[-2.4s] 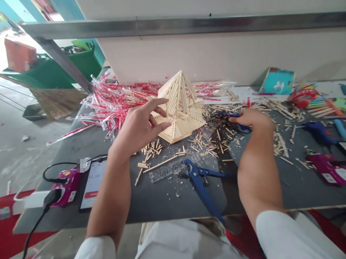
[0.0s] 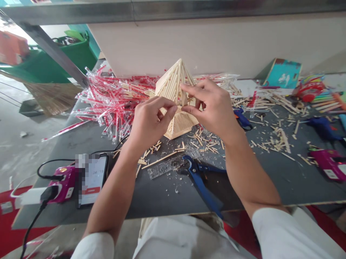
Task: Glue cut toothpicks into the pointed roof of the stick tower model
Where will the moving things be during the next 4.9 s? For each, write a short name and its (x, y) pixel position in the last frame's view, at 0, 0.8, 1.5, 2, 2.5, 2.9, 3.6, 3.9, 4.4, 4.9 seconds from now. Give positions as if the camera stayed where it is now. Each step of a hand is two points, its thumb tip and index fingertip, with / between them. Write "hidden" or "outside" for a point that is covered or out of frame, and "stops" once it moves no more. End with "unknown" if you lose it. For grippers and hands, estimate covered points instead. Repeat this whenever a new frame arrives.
left hand: (174, 108)/(176, 109) (173, 109)/(176, 109) (176, 108)/(177, 100) (178, 110)/(181, 96) (179, 111)/(182, 98) (179, 111)/(184, 101) (176, 112)/(185, 101) (177, 113)/(187, 101) (177, 112)/(186, 101) (178, 110)/(184, 97)
right hand: (184, 107)/(177, 86) (185, 108)/(178, 90) (182, 109)/(177, 91) (184, 109)/(178, 91) (184, 109)/(178, 91) (184, 109)/(178, 91) (185, 109)/(179, 90) (185, 109)/(178, 90) (191, 103)/(185, 91) (211, 87)/(216, 92)

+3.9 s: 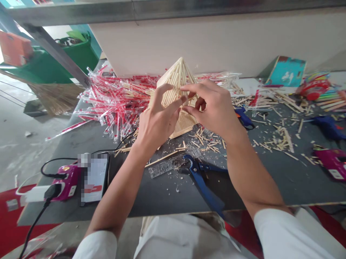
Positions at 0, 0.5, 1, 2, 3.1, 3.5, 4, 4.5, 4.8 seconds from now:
left hand: (178, 112)/(187, 100) (178, 111)/(187, 100) (178, 109)/(185, 95) (183, 109)/(183, 98) (178, 108)/(179, 95) stops
right hand: (186, 108)/(179, 89) (191, 102)/(186, 90) (212, 86)/(218, 90) (185, 108)/(188, 81) (186, 106)/(186, 84) (183, 104)/(181, 76) (187, 101)/(180, 88) (182, 104)/(176, 85) (186, 101)/(178, 93)

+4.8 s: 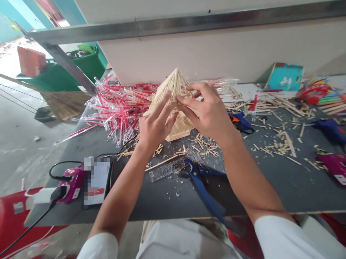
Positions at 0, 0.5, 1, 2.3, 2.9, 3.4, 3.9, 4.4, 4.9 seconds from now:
long wooden stick: (161, 163) (161, 163) (161, 163) (161, 163) (177, 156) (179, 154) (167, 147) (170, 134) (174, 121)
left hand: (176, 115)/(178, 102) (174, 114)/(176, 104) (174, 115)/(175, 108) (154, 124)/(152, 129) (171, 158)/(169, 158) (172, 155)/(172, 157) (171, 124)/(171, 124) (175, 120)/(174, 129) (175, 116)/(173, 129)
right hand: (184, 108)/(176, 100) (179, 111)/(173, 88) (187, 104)/(180, 96) (212, 89)/(205, 93) (203, 101)/(205, 100) (196, 111)/(190, 96) (188, 115)/(190, 99) (190, 105)/(190, 93) (187, 102)/(185, 93)

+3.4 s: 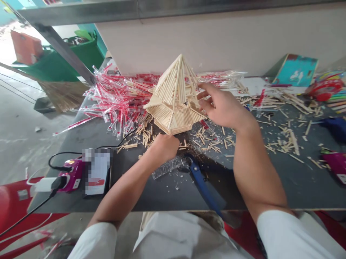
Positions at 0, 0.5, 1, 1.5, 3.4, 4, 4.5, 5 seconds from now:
long wooden stick: (180, 148) (168, 141) (171, 127) (176, 113) (175, 96) (175, 91) (176, 92) (175, 95)
left hand: (173, 149)/(172, 151) (173, 116)/(173, 117) (178, 113)/(175, 122) (178, 108)/(175, 122) (178, 107)/(174, 120) (176, 106)/(171, 120) stops
right hand: (200, 104)/(194, 87) (191, 107)/(194, 91) (194, 96)/(195, 83) (191, 93)/(189, 82) (175, 84)/(194, 32) (175, 90)/(179, 52) (172, 91)/(178, 51) (192, 66)/(196, 55)

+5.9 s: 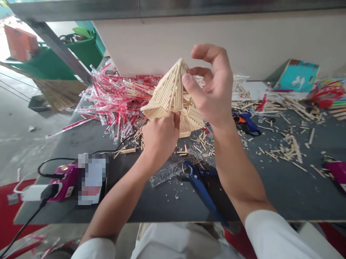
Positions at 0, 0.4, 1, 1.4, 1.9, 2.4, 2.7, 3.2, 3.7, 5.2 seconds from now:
long wooden stick: (177, 99) (179, 100) (175, 99) (175, 98) (174, 98) (174, 99) (174, 100) (174, 99) (172, 102) (180, 157)
left hand: (176, 114)/(171, 124) (177, 114)/(173, 123) (176, 114)/(172, 122) (175, 112)/(171, 120) (174, 115)/(171, 122) (174, 114)/(171, 121) (174, 114)/(171, 122) (173, 113)/(172, 121) (173, 111)/(172, 120) (180, 158)/(178, 157)

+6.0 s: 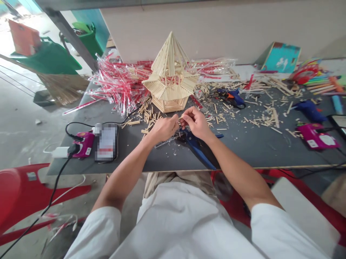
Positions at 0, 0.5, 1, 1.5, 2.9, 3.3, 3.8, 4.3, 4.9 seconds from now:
long wooden stick: (177, 120) (166, 90) (169, 72) (170, 69) stops
left hand: (178, 122)/(177, 124) (169, 100)/(175, 104) (171, 85)/(176, 90) (172, 86)/(177, 87) (169, 92)/(172, 94) (169, 91)/(172, 92) (171, 91)/(171, 93) (171, 90)/(171, 96) (169, 87)/(170, 93)
right hand: (183, 116)/(185, 116) (200, 86)/(202, 82) (179, 46)/(186, 42) (174, 50)/(188, 28) (166, 65)/(170, 63) (166, 55)/(173, 54) (168, 60)/(173, 57) stops

